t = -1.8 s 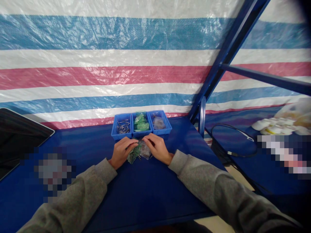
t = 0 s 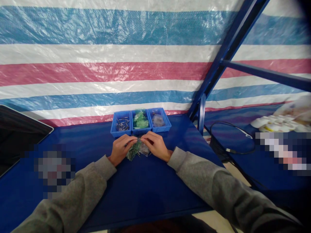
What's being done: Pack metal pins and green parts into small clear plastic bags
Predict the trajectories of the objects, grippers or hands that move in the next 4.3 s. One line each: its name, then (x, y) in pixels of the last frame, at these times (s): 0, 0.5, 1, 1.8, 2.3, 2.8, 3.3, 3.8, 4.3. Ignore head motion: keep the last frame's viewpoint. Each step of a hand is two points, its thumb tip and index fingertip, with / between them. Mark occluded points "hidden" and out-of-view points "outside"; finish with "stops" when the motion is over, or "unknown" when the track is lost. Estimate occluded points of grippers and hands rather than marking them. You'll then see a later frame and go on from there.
left hand: (136, 143)/(137, 141) (134, 142)/(135, 141) (134, 141)/(135, 139) (135, 142)/(136, 138) (136, 143)/(137, 138) (134, 141)/(136, 141) (135, 142)/(137, 140) (133, 143)/(134, 143) (122, 133)/(122, 131)

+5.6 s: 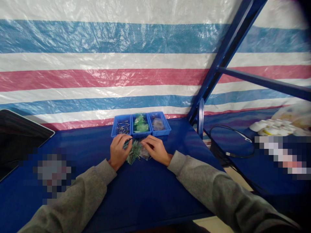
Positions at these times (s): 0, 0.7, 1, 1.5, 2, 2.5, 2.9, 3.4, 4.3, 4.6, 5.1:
small green plastic bags: hidden hidden (137, 147) (138, 142) stops
left hand: (131, 141)/(132, 139) (135, 145)/(136, 143) (132, 146)/(135, 144) (137, 145)/(137, 142) (138, 145)/(137, 143) (136, 145)/(136, 141) (137, 147)/(139, 138) (138, 147)/(140, 142) (136, 144)/(137, 144) (138, 146)/(138, 142) (138, 147)/(136, 137)
right hand: (144, 144)/(141, 145) (144, 144)/(141, 145) (142, 146)/(140, 141) (145, 143)/(143, 144) (143, 144)/(143, 143) (144, 142)/(144, 145) (146, 140)/(143, 141) (146, 140)/(143, 133) (144, 143)/(142, 143) (144, 143)/(145, 147) (146, 141)/(148, 147)

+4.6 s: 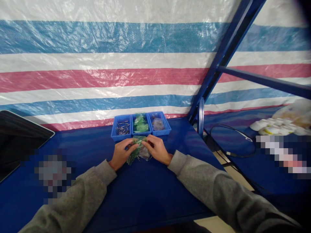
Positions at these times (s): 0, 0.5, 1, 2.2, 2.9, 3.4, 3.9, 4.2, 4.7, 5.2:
left hand: (137, 146)/(137, 142) (137, 146)/(135, 136) (139, 149)/(140, 140) (135, 144)/(137, 141) (134, 144)/(137, 142) (136, 145)/(138, 143) (138, 146)/(137, 146) (136, 145)/(137, 144) (135, 145)/(135, 141) (134, 143)/(133, 133)
right hand: (143, 142)/(145, 146) (145, 141)/(147, 146) (147, 139)/(150, 148) (145, 143)/(141, 138) (145, 142)/(142, 144) stops

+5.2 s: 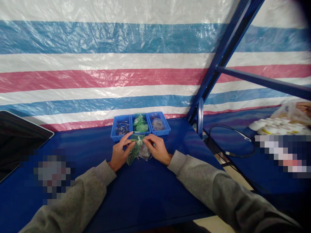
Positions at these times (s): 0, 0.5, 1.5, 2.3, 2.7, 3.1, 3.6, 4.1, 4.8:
left hand: (134, 144)/(133, 133) (135, 144)/(135, 137) (137, 147)/(135, 136) (136, 147)/(138, 142) (135, 146)/(136, 147) (138, 147)/(138, 143) (136, 146)/(137, 144) (137, 148)/(135, 139) (139, 149)/(138, 137)
right hand: (145, 141)/(144, 143) (145, 141)/(143, 143) (146, 139)/(145, 142) (147, 139)/(144, 139) (143, 144)/(140, 144) (145, 143)/(142, 144) (144, 144)/(142, 145) (145, 141)/(142, 139) (146, 142)/(143, 133)

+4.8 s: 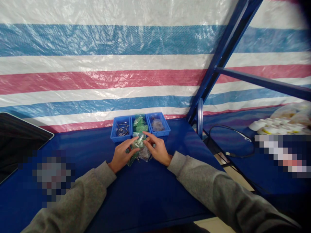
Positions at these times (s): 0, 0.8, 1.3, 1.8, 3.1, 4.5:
small green plastic bags: (139, 140) (139, 139) (139, 141) (139, 141) (137, 142) (139, 131)
left hand: (139, 150)/(138, 138) (138, 149)/(138, 142) (137, 148)/(138, 142) (138, 149)/(138, 143) (132, 143)/(130, 135) (132, 143)/(135, 142)
right hand: (146, 143)/(143, 133) (146, 142)/(143, 134) (145, 142)/(141, 138) (147, 140)/(144, 135) (143, 143)/(143, 145) (146, 135)/(141, 130)

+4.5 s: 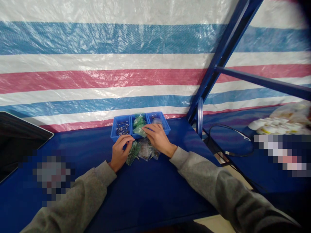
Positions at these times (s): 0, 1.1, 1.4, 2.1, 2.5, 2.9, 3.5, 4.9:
small green plastic bags: (139, 131) (140, 125) stops
small clear plastic bag: hidden hidden hidden hidden (142, 149) (140, 145) (140, 142) (138, 141)
left hand: (132, 142)/(135, 141) (133, 143)/(136, 143) (132, 143)/(135, 142) (131, 143)/(134, 142) (134, 143)/(137, 139) (138, 146)/(139, 145) (137, 146)/(138, 146) (136, 144)/(135, 144)
right hand: (146, 134)/(141, 130) (138, 139)/(137, 133) (141, 136)/(138, 131) (149, 156)/(141, 152) (146, 142)/(145, 143) (144, 145)/(141, 143) stops

